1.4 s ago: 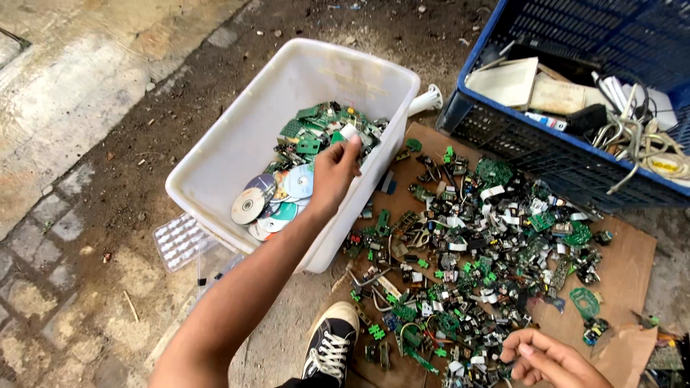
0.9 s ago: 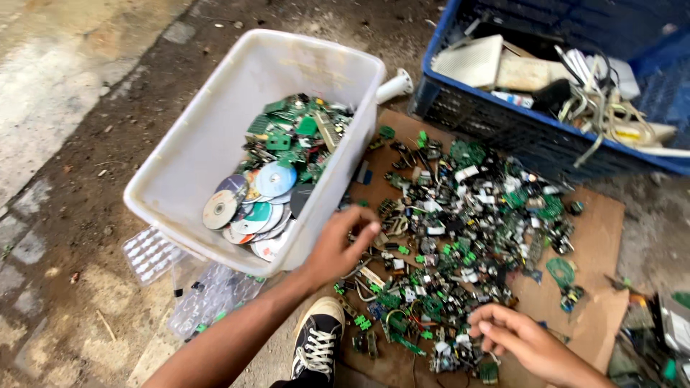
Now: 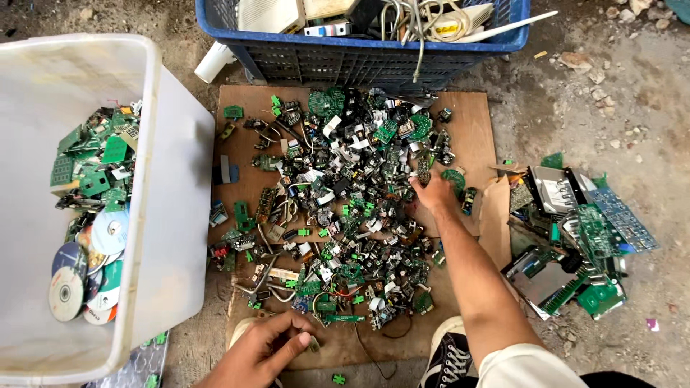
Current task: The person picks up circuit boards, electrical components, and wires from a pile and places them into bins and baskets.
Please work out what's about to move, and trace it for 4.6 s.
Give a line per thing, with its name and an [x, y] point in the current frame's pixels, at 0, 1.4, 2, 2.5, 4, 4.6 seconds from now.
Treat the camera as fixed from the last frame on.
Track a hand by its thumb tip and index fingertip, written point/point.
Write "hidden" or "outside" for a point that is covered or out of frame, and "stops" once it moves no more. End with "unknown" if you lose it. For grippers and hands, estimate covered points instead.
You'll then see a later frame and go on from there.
tan and green circuit board: [424, 172] [361, 319] [139, 152] [130, 136] stops
long dark green circuit board: hidden hidden hidden hidden [388, 186] [331, 317]
left hand: [309, 335]/[315, 337] [313, 361]/outside [50, 214]/[97, 228] [95, 220]/[108, 203] [298, 316]/[302, 305] [297, 325]/[281, 348]
right hand: [411, 177]/[432, 169] [364, 326]/[337, 309] [375, 252]/[356, 257] [375, 248]/[358, 251] [413, 196]/[412, 205] [371, 296]/[350, 286]

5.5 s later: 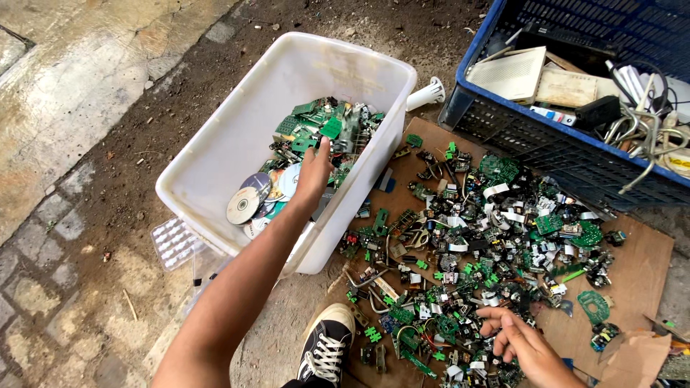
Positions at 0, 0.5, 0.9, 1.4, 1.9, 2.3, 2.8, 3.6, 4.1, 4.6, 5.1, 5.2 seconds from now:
yellow circuit board with green underside: [548, 223] [548, 223] [548, 223] [549, 230] [463, 292] [421, 266] [337, 112] hidden hidden hidden hidden hidden
rectangular green circuit board with brown component side: [403, 223] [403, 223] [403, 223] [403, 223] [403, 223] [403, 223] [403, 223] [403, 223] [403, 223] [404, 225] [441, 270] [443, 284]
left hand: [323, 138]/[312, 148] [409, 262]/[415, 268] [421, 294]/[414, 307] [415, 292]/[413, 303] [438, 301]/[432, 281] [418, 279]/[414, 288] [334, 124]/[345, 137] [403, 258]/[406, 258] [412, 317]/[408, 320] [405, 314]/[403, 312] [420, 298]/[413, 285] [427, 305]/[424, 306]
right hand: [506, 315]/[481, 312] [484, 338]/[482, 338] [539, 238]/[555, 221] [540, 236]/[551, 225] [485, 295]/[462, 272] [464, 290]/[444, 261] [445, 298]/[427, 287] [458, 312]/[455, 305] [440, 276]/[444, 263] [410, 240]/[399, 220] [455, 264]/[441, 265] [461, 285]/[444, 284]

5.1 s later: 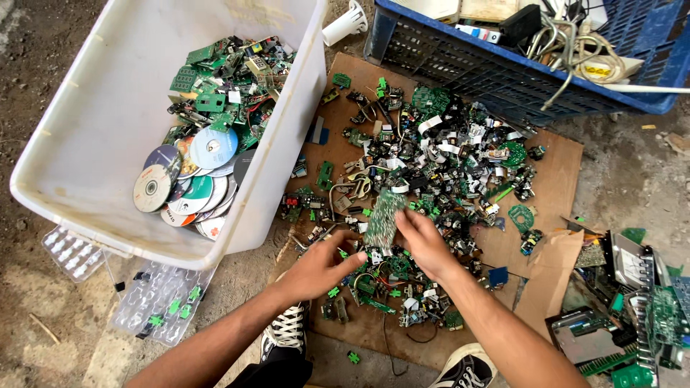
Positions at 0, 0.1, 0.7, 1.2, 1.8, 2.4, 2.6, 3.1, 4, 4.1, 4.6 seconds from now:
rectangular green circuit board with brown component side: [385, 219] [388, 235] [338, 187] [250, 62] hidden hidden hidden hidden hidden hidden hidden
circuit board with red sockets: [301, 202] [301, 202] [301, 202] [301, 202] [301, 202] [301, 202] [302, 200] [357, 228] [361, 236] [345, 212] [247, 77]
left hand: [366, 257]/[358, 243] [373, 263]/[371, 263] [329, 221]/[334, 235] [227, 79]/[263, 109] [337, 262]/[338, 262] [337, 298]/[330, 299] [336, 297]/[326, 298] [337, 270]/[332, 261] [341, 246]/[348, 239] [315, 222]/[324, 216] [208, 64]/[211, 63]
right hand: [397, 212]/[384, 215] [405, 232]/[388, 234] [405, 230]/[382, 218] [391, 234]/[372, 233] [385, 257]/[382, 253] [299, 204]/[306, 182] [307, 204]/[316, 185] [365, 230]/[364, 223] [407, 232]/[392, 213] [406, 226]/[392, 213] [394, 238]/[383, 227]

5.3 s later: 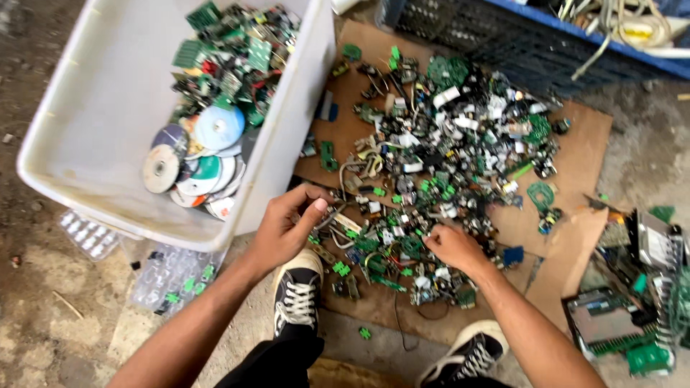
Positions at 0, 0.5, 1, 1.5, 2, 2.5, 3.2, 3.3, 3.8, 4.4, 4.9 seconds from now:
small rounded green circuit board: hidden hidden [376, 237] [379, 238] [344, 198] [221, 57] hidden hidden hidden hidden hidden
short bent grey cable: hidden hidden hidden hidden [346, 251] [346, 251] [374, 216] [377, 214] [613, 18] hidden hidden
left hand: [327, 201]/[334, 204] [352, 218]/[356, 226] [351, 221]/[353, 228] [367, 242]/[370, 227] [335, 196]/[329, 211] [227, 47]/[225, 50] [365, 220]/[342, 238] [368, 213]/[351, 236] [372, 223]/[368, 214] [373, 229]/[377, 232] [371, 233]/[371, 244]
right hand: [430, 241]/[432, 243] [384, 250]/[375, 234] [366, 252]/[367, 244] [381, 244]/[380, 248] [364, 242]/[359, 235] [371, 258]/[369, 248] [394, 231]/[385, 228] [402, 232]/[391, 236] [623, 47]/[595, 45] [531, 151]/[518, 145] [402, 251]/[408, 233]

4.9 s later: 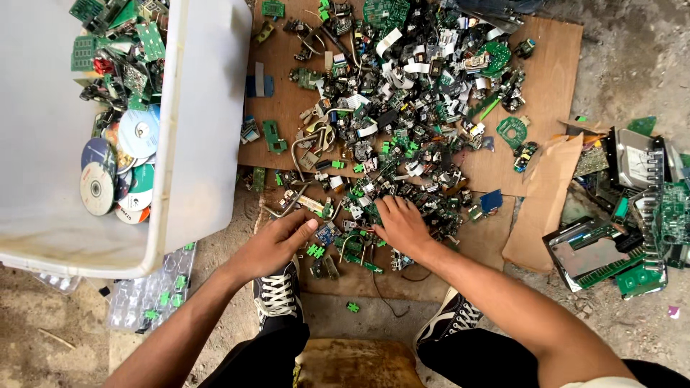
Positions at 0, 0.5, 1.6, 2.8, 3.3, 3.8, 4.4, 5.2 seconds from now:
small green circuit board with components: [374, 216] [379, 218] [212, 137] hidden hidden hidden hidden hidden
small circuit board with white ribbon: hidden hidden hidden [350, 210] [301, 159] [152, 27] [135, 56] [135, 56]
curved beige cable: [294, 148] [294, 148] [294, 148] [294, 148] [294, 148] [294, 148] [294, 148] [331, 174]
left hand: [316, 222]/[323, 231] [314, 224]/[320, 231] [182, 138]/[200, 163] [315, 233]/[304, 212] [253, 189]/[253, 176] [75, 46]/[74, 37] [240, 194]/[239, 184] [302, 196]/[298, 188]
right hand: [374, 223]/[378, 203] [373, 227]/[380, 215] [359, 219]/[360, 196] [357, 213]/[348, 207] [347, 211]/[337, 192] [343, 213]/[337, 203] [296, 145]/[291, 135] [342, 183]/[345, 180]

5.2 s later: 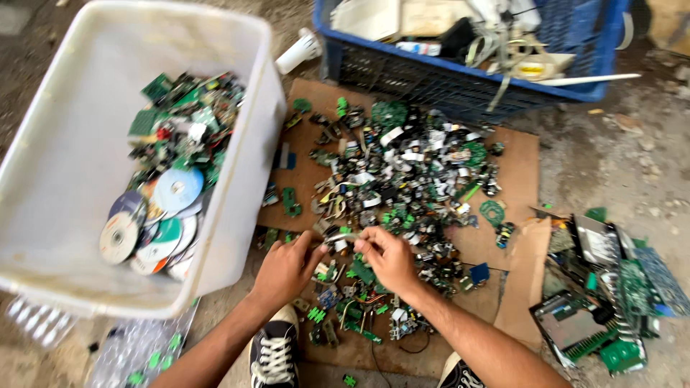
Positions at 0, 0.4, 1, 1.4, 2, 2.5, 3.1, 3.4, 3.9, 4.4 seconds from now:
curved beige cable: [340, 238] [376, 207] [483, 65] hidden hidden hidden hidden hidden hidden hidden
grey cable piece: hidden hidden hidden hidden [298, 261] [360, 250] [547, 60] hidden hidden hidden
looped white wire: hidden hidden hidden hidden [339, 190] [339, 190] [339, 190] [339, 190] [339, 190] [354, 184]
left hand: [325, 251]/[320, 245] [364, 223]/[356, 239] [502, 77]/[491, 83] [352, 218]/[346, 214] [294, 271]/[290, 262] [338, 263]/[337, 265] [342, 270]/[343, 274] [337, 274]/[335, 279] [330, 284]/[329, 285] [329, 246]/[312, 229]
right hand: [358, 242]/[361, 241] [417, 229]/[408, 228] [415, 222]/[408, 225] [395, 232]/[388, 230] [369, 253]/[362, 253] [364, 253]/[357, 246] [546, 75]/[525, 81] [473, 135]/[465, 128] [355, 191]/[346, 178] [373, 188]/[374, 185]

